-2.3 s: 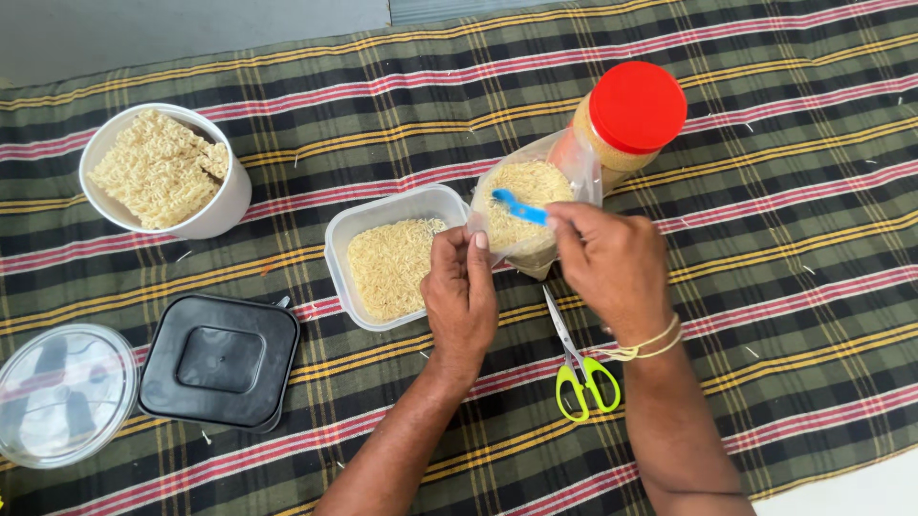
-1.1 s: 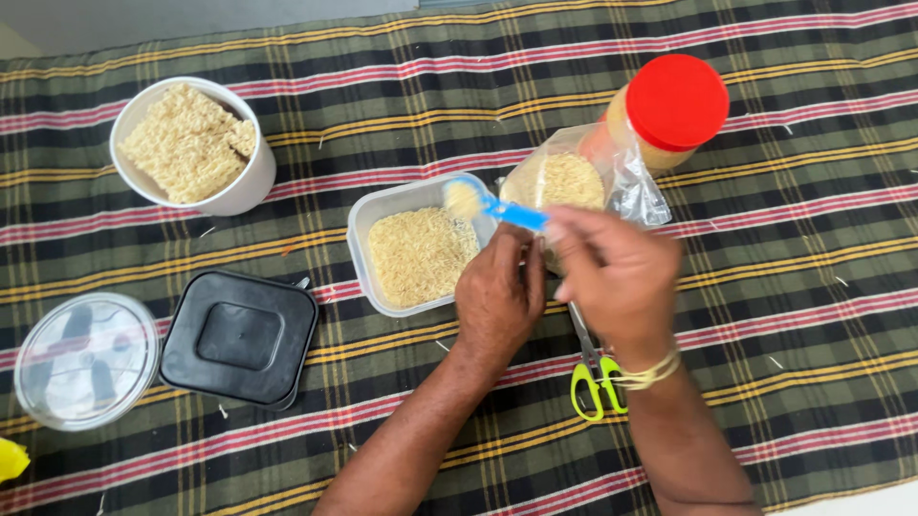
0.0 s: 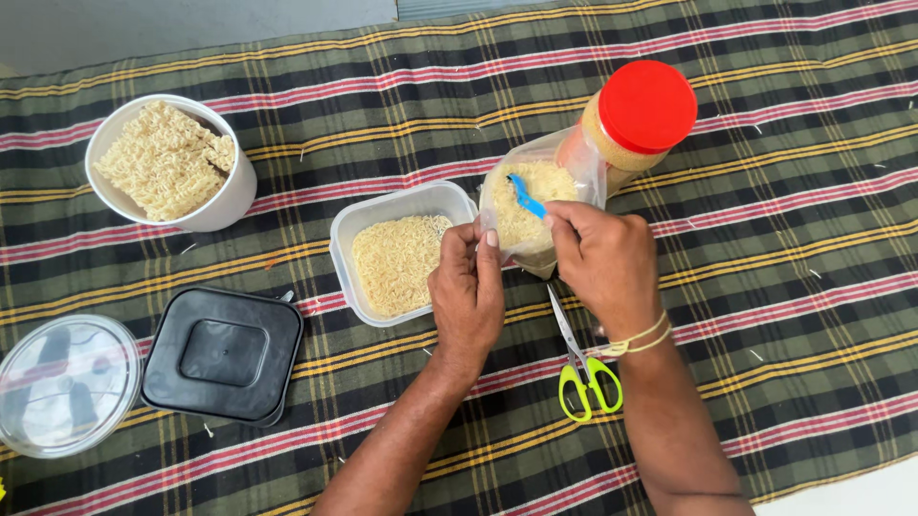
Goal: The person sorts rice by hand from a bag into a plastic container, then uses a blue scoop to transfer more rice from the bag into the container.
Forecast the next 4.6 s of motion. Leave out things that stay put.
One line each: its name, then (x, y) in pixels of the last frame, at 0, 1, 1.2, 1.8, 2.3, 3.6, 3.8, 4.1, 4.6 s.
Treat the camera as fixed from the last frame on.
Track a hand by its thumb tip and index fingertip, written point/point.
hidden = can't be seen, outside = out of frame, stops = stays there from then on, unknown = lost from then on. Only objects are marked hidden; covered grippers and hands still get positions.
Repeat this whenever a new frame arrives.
blue plastic scoop: (529, 202) (556, 183) (490, 204) (577, 185) (551, 212) (526, 196) (440, 229) (536, 182) (537, 210)
clear plastic bag of rice: (539, 205) (542, 204) (549, 197) (541, 204) (540, 204) (544, 208) (556, 193) (538, 203) (540, 205)
left hand: (490, 236)/(488, 232) (504, 243)/(492, 226) (517, 248)/(497, 216) (495, 239)/(488, 233) (497, 239)/(489, 231) (512, 246)/(498, 227) (521, 254)/(502, 224) (501, 240)/(491, 226) (497, 240)/(491, 234)
right hand: (557, 214)/(553, 201) (620, 193)/(616, 182) (553, 224)/(552, 207) (615, 205)/(610, 192) (575, 225)/(571, 212) (580, 213)/(580, 197) (507, 251)/(493, 237) (591, 209)/(598, 194) (568, 210)/(564, 200)

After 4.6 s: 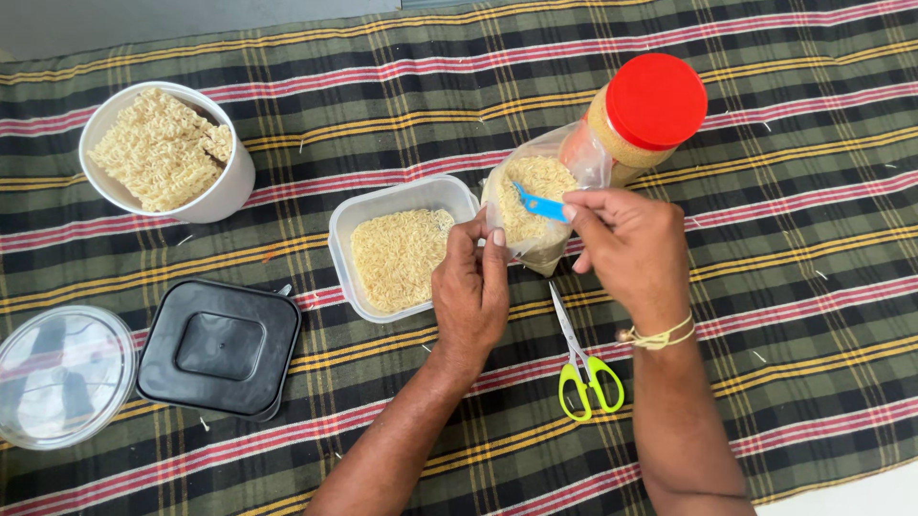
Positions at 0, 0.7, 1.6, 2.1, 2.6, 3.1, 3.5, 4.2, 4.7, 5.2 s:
blue plastic scoop: (538, 205) (565, 188) (559, 175) (531, 210) (555, 192) (558, 184) (455, 219) (523, 214) (551, 199) (552, 190)
right hand: (569, 206)/(565, 195) (623, 189)/(618, 179) (614, 202)/(621, 185) (562, 212)/(559, 201) (604, 192)/(602, 182) (618, 192)/(616, 179) (530, 238)/(516, 229) (558, 215)/(554, 205) (604, 194)/(598, 187) (614, 193)/(611, 182)

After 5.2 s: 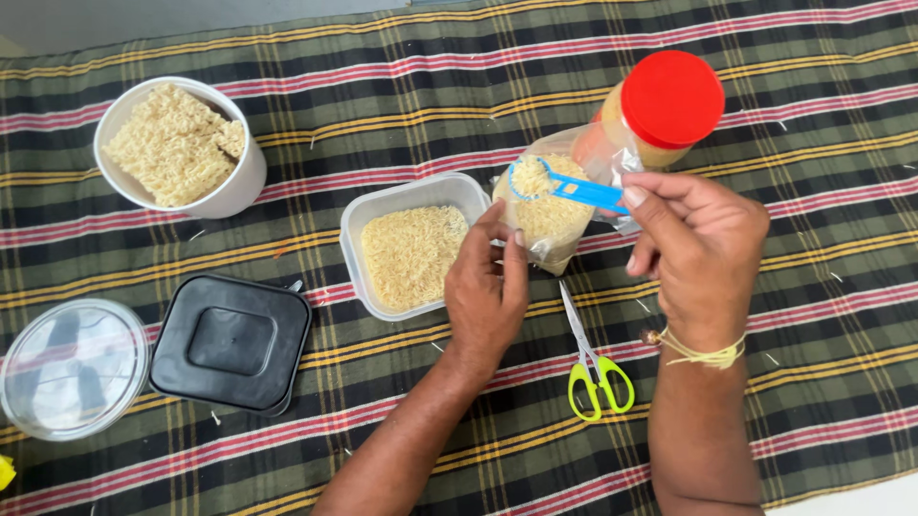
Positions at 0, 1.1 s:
blue plastic scoop: (567, 188) (543, 205)
left hand: (517, 237)/(502, 207) (494, 231)/(497, 229)
right hand: (630, 191)/(627, 180) (574, 207)/(572, 197)

